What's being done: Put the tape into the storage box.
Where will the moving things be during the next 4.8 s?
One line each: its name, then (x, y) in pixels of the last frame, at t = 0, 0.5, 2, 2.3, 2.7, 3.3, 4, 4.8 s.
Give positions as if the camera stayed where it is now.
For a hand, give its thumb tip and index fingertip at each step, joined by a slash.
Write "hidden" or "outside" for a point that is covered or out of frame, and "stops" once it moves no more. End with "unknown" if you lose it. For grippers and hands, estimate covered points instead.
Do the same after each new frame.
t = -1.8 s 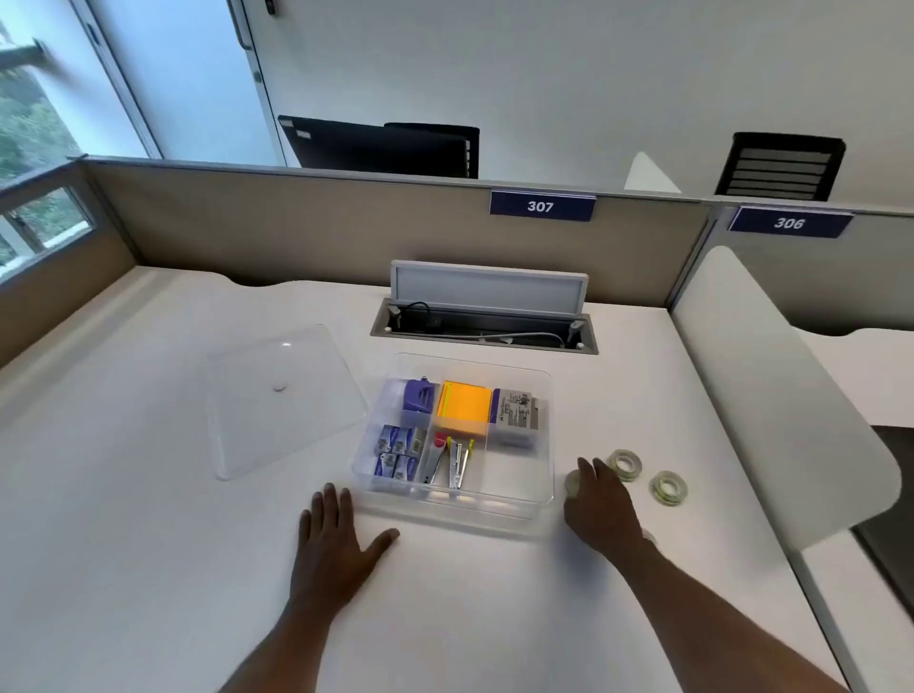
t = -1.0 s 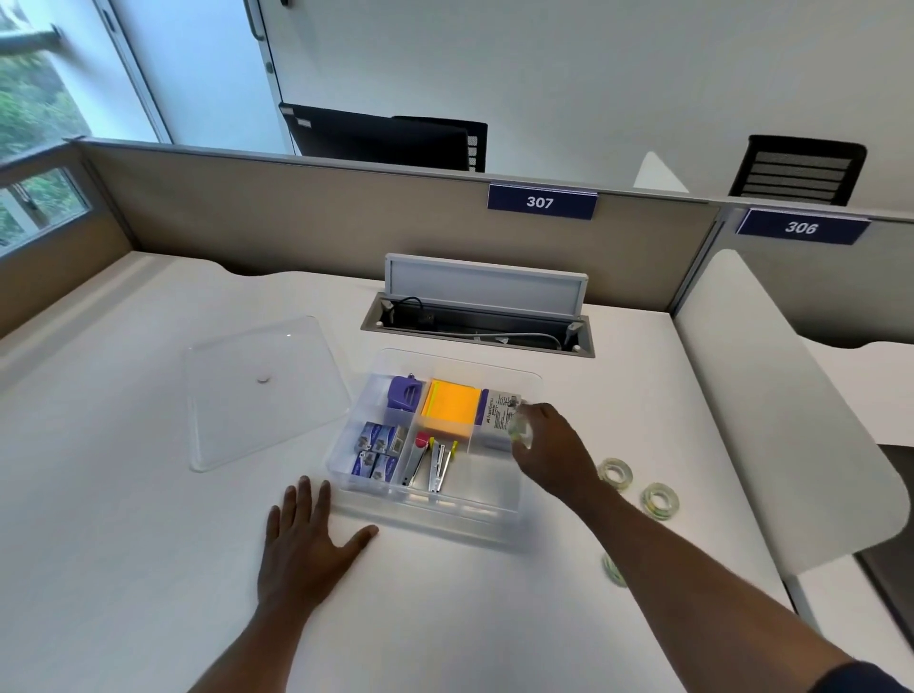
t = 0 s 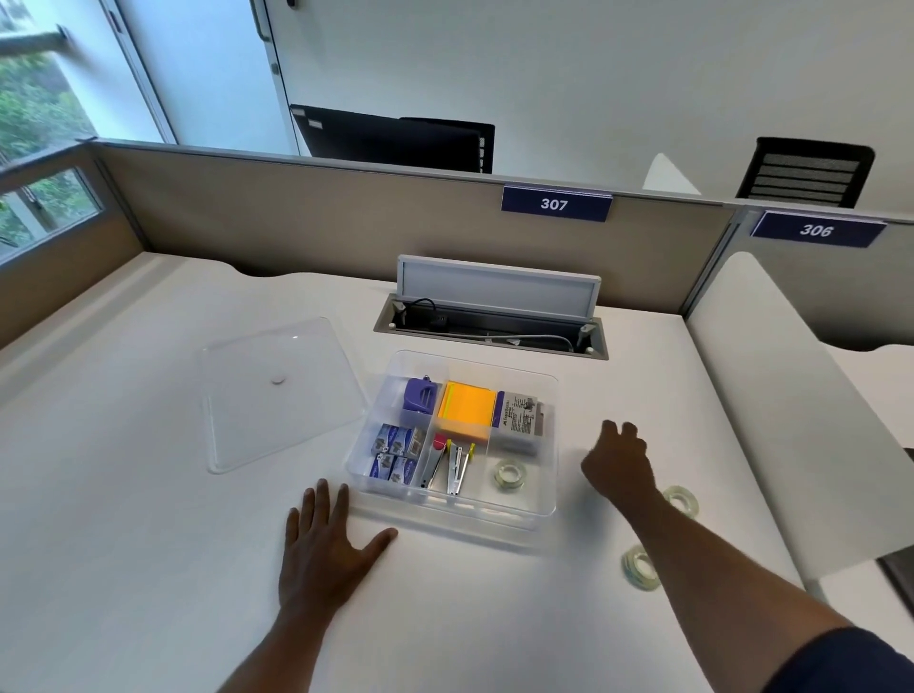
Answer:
clear tape roll: (612, 464) (591, 451) (508, 489) stops
clear tape roll: (641, 567) (641, 567) hidden hidden (554, 443) (529, 474) (529, 474) hidden
clear tape roll: (680, 503) (680, 503) (680, 503) (680, 503) (680, 503) (680, 503) (601, 484) (509, 463)
right hand: (604, 454)/(609, 439) (598, 455)/(596, 441) (623, 539)/(656, 537) (623, 539)/(631, 535) (549, 456)/(552, 432) (557, 445)/(563, 422) (655, 511)/(662, 500) (512, 473)/(504, 445)

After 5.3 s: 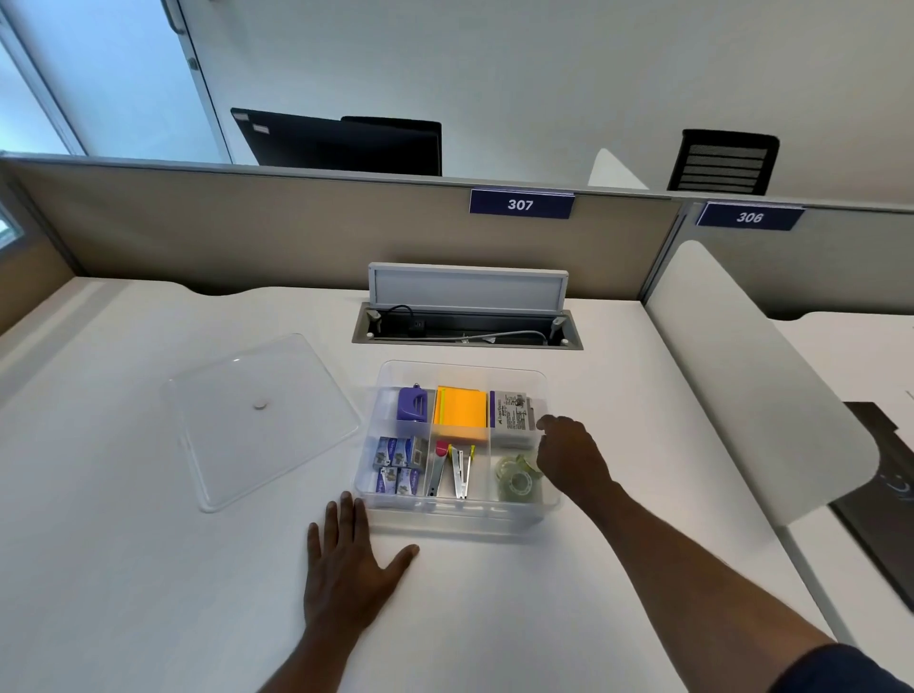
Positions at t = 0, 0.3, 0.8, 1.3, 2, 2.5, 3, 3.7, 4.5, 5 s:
right hand: (551, 439)/(543, 425) (528, 461)/(515, 450) (525, 460)/(515, 444) (514, 472)/(502, 459) (512, 476)/(496, 442) (513, 476)/(497, 454) (513, 478)/(496, 457) (528, 461)/(517, 448) (516, 461)/(514, 454) (512, 455)/(508, 445)

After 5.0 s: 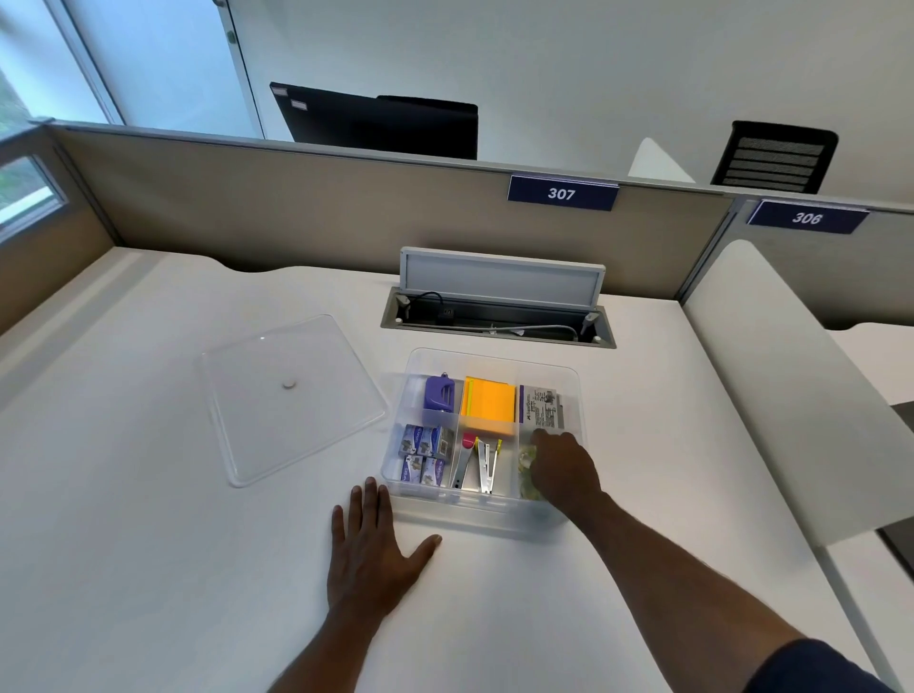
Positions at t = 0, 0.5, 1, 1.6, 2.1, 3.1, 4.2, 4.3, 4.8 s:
right hand: (541, 452)/(537, 442) (525, 465)/(530, 439) (530, 466)/(532, 442) (518, 463)/(533, 439) (527, 470)/(544, 461) (530, 487)/(539, 469) (515, 491)/(537, 472) (515, 492)/(538, 472) (540, 438)/(545, 438)

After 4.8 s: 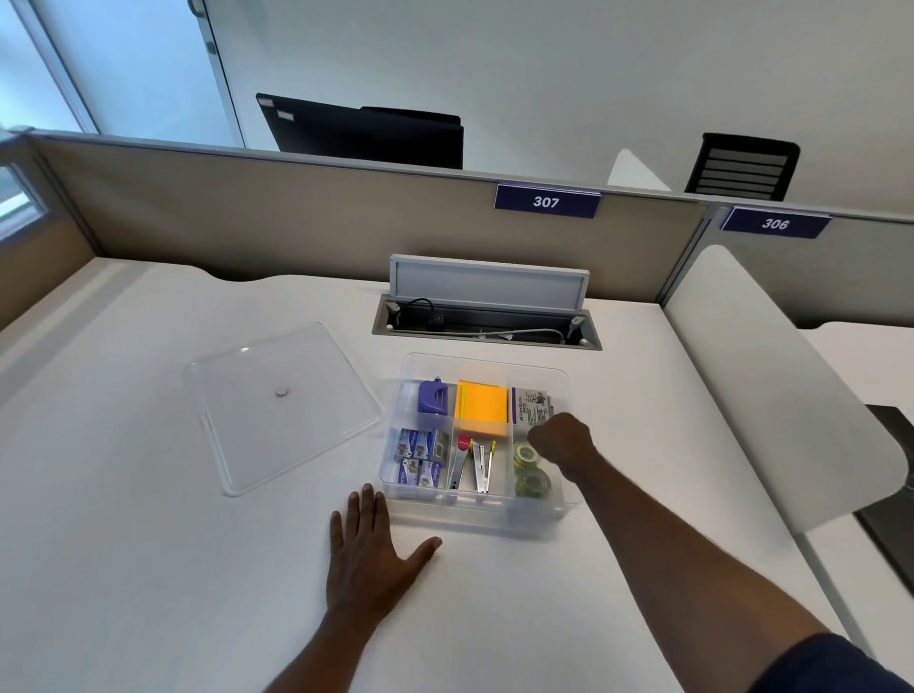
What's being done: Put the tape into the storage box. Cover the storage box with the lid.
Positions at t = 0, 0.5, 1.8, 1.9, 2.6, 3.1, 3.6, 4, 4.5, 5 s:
clear plastic lid: (283, 403) (283, 403) (276, 390) (286, 386) (347, 240) (488, 301) (488, 367) (487, 397) (491, 408) (487, 418)
left hand: (433, 537)/(376, 487) (332, 439)/(304, 425) (226, 436)/(219, 455) (226, 438)/(225, 448) (294, 296)/(282, 282) (400, 331)/(413, 313) (398, 375)/(396, 381) (394, 404)/(390, 394) (402, 420)/(402, 414) (391, 438)/(389, 431)
right hand: (534, 437)/(538, 438) (434, 378)/(443, 395) (360, 363)/(355, 365) (366, 352)/(363, 350) (462, 301)/(462, 312) (555, 271)/(530, 292) (578, 387)/(568, 382) (581, 423)/(580, 433) (591, 428)/(581, 416) (581, 437)/(578, 427)

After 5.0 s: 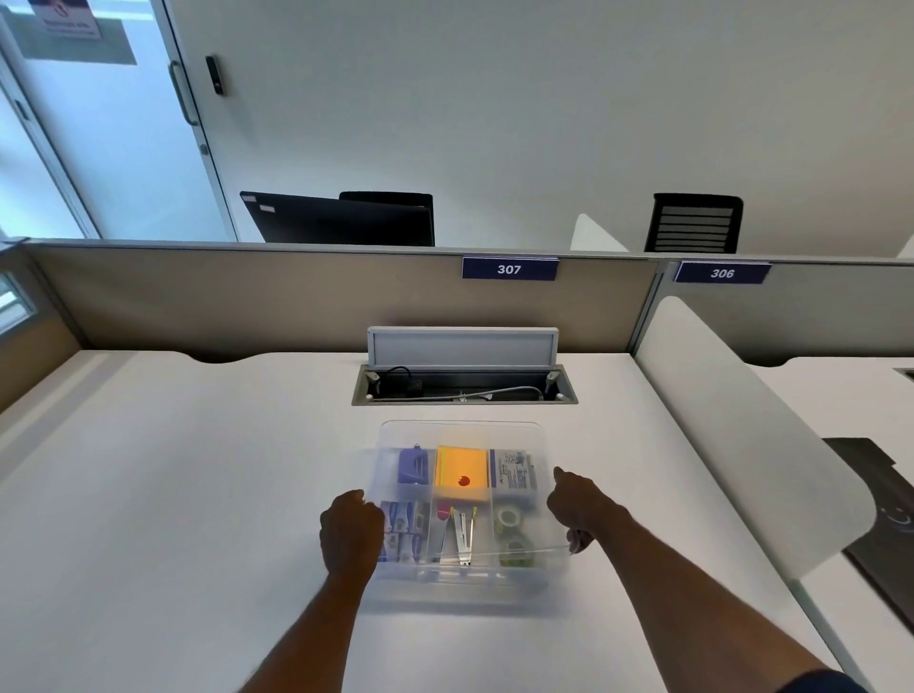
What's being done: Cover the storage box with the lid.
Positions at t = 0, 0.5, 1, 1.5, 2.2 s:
right hand: (559, 497)/(556, 486) (560, 513)/(563, 482) (569, 526)/(559, 479) (563, 537)/(568, 482) (562, 534)/(564, 502)

